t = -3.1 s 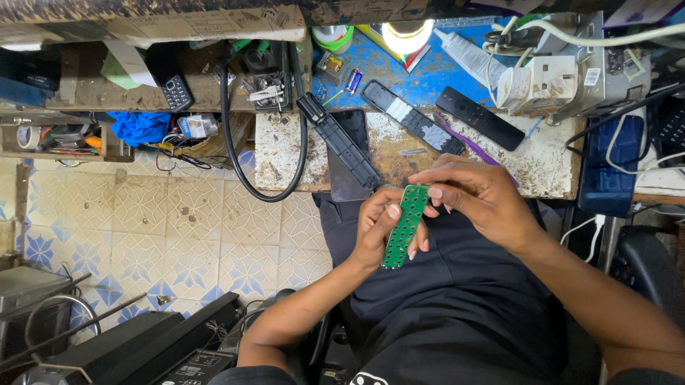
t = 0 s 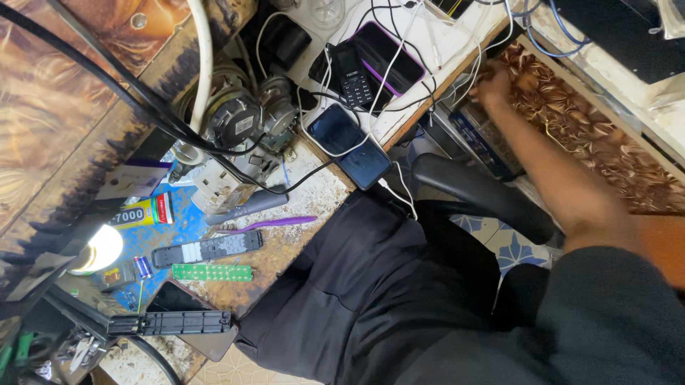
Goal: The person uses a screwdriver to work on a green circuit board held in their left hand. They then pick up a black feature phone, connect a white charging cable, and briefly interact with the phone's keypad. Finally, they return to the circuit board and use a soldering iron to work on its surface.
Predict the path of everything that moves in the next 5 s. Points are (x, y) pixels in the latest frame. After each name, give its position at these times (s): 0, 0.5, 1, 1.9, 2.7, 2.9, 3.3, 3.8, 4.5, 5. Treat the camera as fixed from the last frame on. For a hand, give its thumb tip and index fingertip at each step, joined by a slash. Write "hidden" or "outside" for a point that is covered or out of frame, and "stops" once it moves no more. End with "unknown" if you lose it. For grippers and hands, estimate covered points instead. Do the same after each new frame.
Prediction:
black feature phone: hidden hidden outside (306, 283) (413, 262) (415, 261) (360, 219) (336, 192) (340, 184) (341, 185)
white charging cable: (471, 83) (476, 90) (476, 82) (311, 108) (452, 133) (478, 132) (522, 130) (575, 127) (389, 213) (391, 215)
right hand: (480, 88)/(484, 66) (482, 79)/(485, 84) (482, 66)/(483, 72) (315, 130)/(316, 136) (454, 23)/(423, 13) unknown

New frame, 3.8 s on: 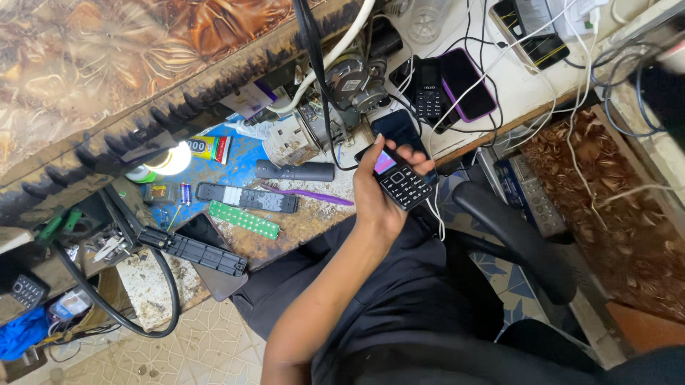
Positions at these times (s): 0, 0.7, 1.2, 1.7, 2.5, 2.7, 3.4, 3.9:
white charging cable: (637, 190) (443, 206) (442, 209) (440, 209) (440, 211) (435, 210) (430, 208) (425, 210)
left hand: (382, 139)/(392, 147) (374, 132)/(392, 141) (365, 133)/(393, 135) (364, 134)/(392, 135) (360, 141)/(394, 142) (360, 141)/(398, 144) (353, 142)/(384, 142) (349, 145)/(378, 146)
right hand: (618, 166)/(605, 132) (453, 208)/(464, 214) (456, 217)/(456, 231) (453, 211)/(465, 237) (452, 215)/(471, 247) (447, 211)/(470, 245) (440, 209)/(467, 242) (435, 211)/(463, 241)

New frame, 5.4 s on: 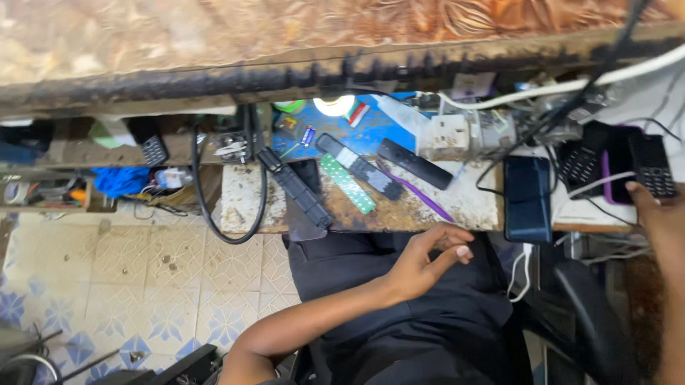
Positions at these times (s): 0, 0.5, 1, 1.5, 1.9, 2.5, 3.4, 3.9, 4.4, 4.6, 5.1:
green circuit board: (348, 184) (348, 184) (348, 184) (348, 184) (314, 198) (297, 243) (296, 262) (287, 305) (289, 299) (286, 297) (282, 301)
white charging cable: (601, 182) (473, 184) (473, 184) (473, 184) (473, 184) (473, 184) (473, 184) (473, 184) hidden hidden hidden
left hand: (464, 247)/(473, 238) (382, 272)/(389, 269) (356, 245)/(362, 238) (325, 233)/(334, 232) (330, 240)/(337, 238) (310, 258)/(324, 274) (315, 278)/(329, 282) (302, 308)/(317, 281) (308, 296)/(300, 268) (297, 301)/(296, 254) (290, 310)/(300, 261)

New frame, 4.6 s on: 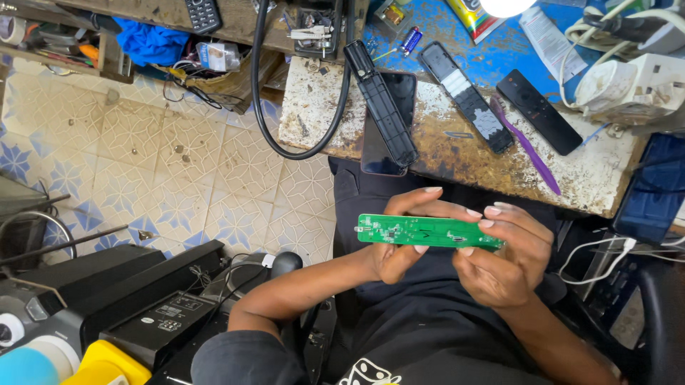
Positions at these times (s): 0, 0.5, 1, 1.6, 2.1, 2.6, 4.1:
green circuit board: (428, 232) (422, 234) (420, 234) (425, 222) (404, 171) (418, 167) (442, 150)
left hand: (424, 239)/(437, 187) (413, 246)/(442, 197) (414, 245)/(444, 199) (418, 239)/(451, 187) (399, 174)/(423, 145) (407, 171)/(431, 149) (439, 185)/(436, 157)
right hand: (450, 243)/(462, 251) (456, 251)/(461, 258) (455, 252)/(460, 259) (456, 248)/(457, 255) (415, 223)/(419, 214) (432, 187)/(439, 170) outside

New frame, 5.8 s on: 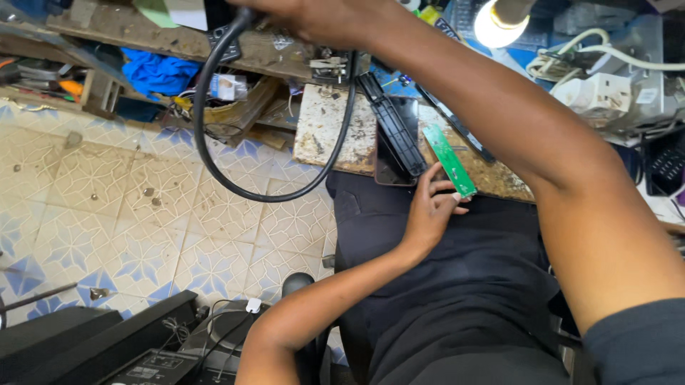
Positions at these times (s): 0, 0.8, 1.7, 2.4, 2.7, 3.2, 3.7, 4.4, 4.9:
green circuit board: (449, 161) (455, 168) (462, 172) stops
black hot-air soldering tool with hose: (246, 16) (563, 126) (537, 125) (531, 123) (522, 125) (521, 122) (518, 127) (528, 127) (523, 123)
left hand: (456, 195)/(442, 165) (458, 195)/(445, 173) (455, 198)/(455, 197) stops
right hand: (239, 1)/(263, 30) (592, 84)/(591, 93) (553, 79)/(558, 87) (546, 81)/(552, 88) (547, 83)/(537, 88) (540, 88)/(527, 90) (536, 88)/(534, 102) (554, 94)/(550, 95) (543, 86)/(545, 93)

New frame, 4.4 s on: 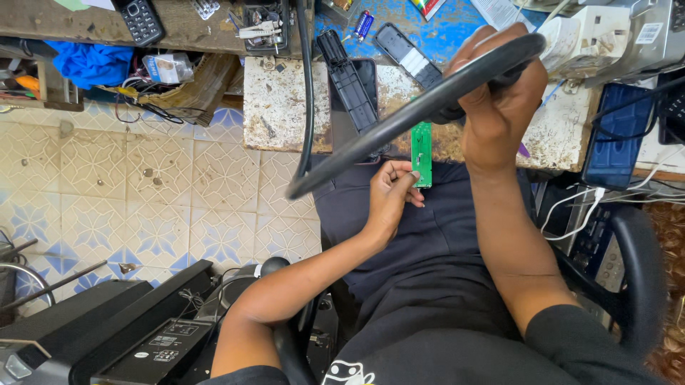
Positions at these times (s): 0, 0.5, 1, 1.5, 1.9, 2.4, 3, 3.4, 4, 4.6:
black hot-air soldering tool with hose: (466, 98) (465, 91) (453, 91) (466, 94) (461, 93) (454, 92) (453, 92) (466, 92) (464, 87) (460, 89)
right hand: (462, 73)/(469, 68) (457, 57)/(469, 61) (450, 61)/(459, 64) (458, 67)/(465, 65) (456, 63)/(463, 65) (461, 57)/(471, 59) (461, 57)/(470, 62) (454, 58)/(460, 59) (461, 51)/(462, 60) (468, 43)/(461, 59)

